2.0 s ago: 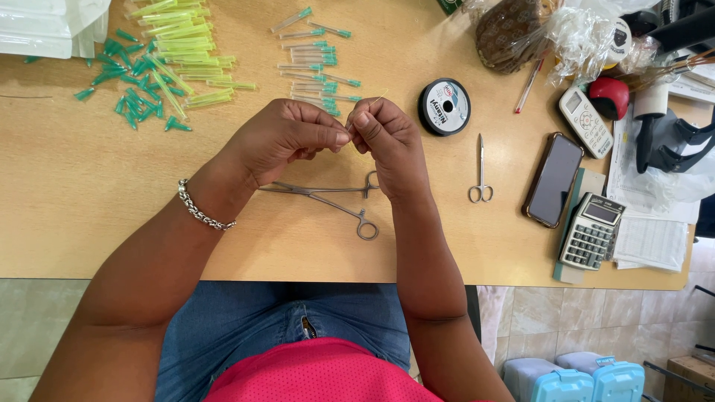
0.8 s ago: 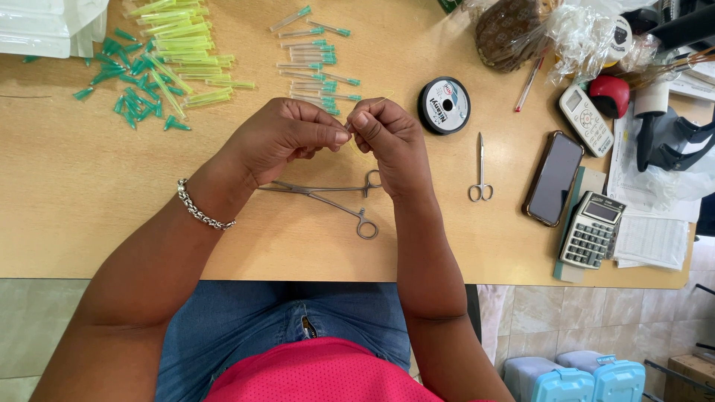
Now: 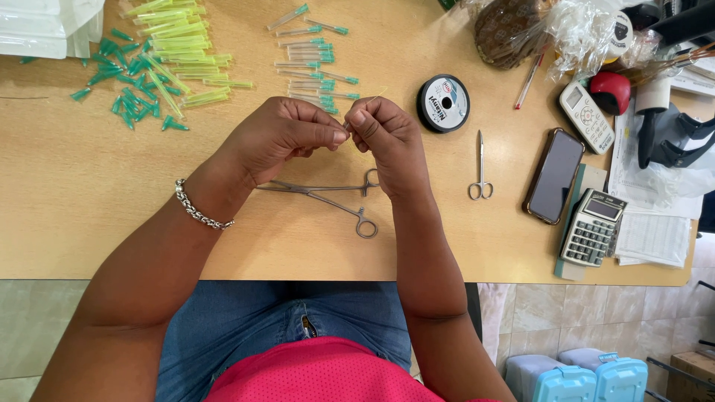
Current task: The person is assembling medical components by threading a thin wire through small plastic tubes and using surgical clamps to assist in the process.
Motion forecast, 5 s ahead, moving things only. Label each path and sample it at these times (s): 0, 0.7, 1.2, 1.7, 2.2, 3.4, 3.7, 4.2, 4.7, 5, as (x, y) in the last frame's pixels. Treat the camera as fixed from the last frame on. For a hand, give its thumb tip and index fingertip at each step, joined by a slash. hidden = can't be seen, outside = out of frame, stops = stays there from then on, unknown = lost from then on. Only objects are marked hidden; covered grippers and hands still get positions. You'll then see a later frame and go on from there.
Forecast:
thin translucent thread: (349, 133) (348, 133) (347, 132) (347, 134) (347, 133) (347, 133) (346, 130) (340, 117) (336, 109) (335, 108)
left hand: (340, 141)/(341, 132) (340, 140)/(342, 131) (337, 139)/(339, 131) (339, 140)/(341, 132) (340, 140)/(341, 131) (339, 141)/(341, 132) (335, 135)/(338, 128) (328, 113)/(332, 109) (325, 103)/(326, 98) (323, 100)/(324, 96)
right hand: (354, 111)/(355, 124) (353, 114)/(353, 123) (355, 111)/(352, 116) (353, 111)/(351, 120) (356, 112)/(354, 121) (358, 108)/(356, 118) (369, 105)/(356, 111) (527, 162)/(552, 184) (387, 223)/(393, 192) (365, 228)/(364, 200)

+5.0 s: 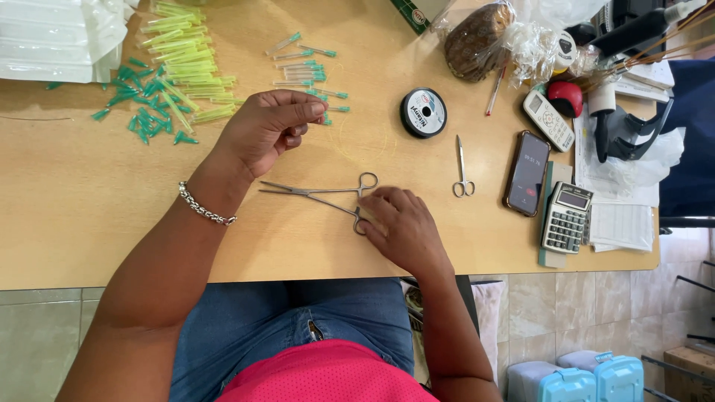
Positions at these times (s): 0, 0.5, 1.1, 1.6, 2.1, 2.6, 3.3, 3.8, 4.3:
steel surgical clamp: (328, 198) (335, 209) (330, 146) (336, 131) (334, 135) (336, 133) (334, 135) (338, 136) (335, 142)
thin translucent thread: (332, 115) (332, 116) (320, 95) (329, 104) (327, 105) (326, 102) (325, 100) (329, 101) (322, 92)
left hand: (322, 108)/(322, 106) (323, 107)/(323, 105) (315, 91)/(310, 83) (323, 105)/(322, 97) (320, 105)/(321, 99) (320, 107)/(318, 101) (317, 105)/(319, 97) (320, 104)/(321, 99) (313, 89)/(316, 84)
right hand: (362, 225)/(360, 200) (372, 235)/(366, 202) (349, 193)/(308, 190) (380, 178)/(319, 185) (377, 184)/(325, 189) (373, 180)/(332, 190) (350, 181)/(332, 192) (370, 180)/(328, 190) (382, 183)/(317, 195)

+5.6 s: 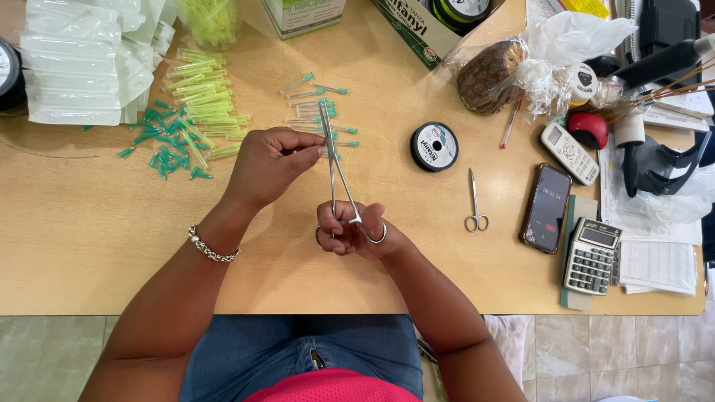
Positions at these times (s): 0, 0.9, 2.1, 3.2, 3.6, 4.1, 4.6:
steel surgical clamp: (337, 181) (339, 180) (331, 232) stops
thin translucent thread: (328, 147) (325, 140) (334, 170) (343, 178) (328, 169) (336, 162) (335, 166)
left hand: (322, 154)/(326, 142) (318, 142)/(322, 129) (326, 171)/(333, 163) (335, 184)/(339, 179) (322, 148)/(329, 133) (326, 152)/(335, 132) (333, 157)/(343, 142)
right hand: (389, 205)/(336, 229) (373, 217)/(333, 231) (339, 171)/(338, 153) (342, 164)/(341, 164) (328, 178)/(326, 178) (338, 173)/(336, 172) (342, 177)/(335, 176)

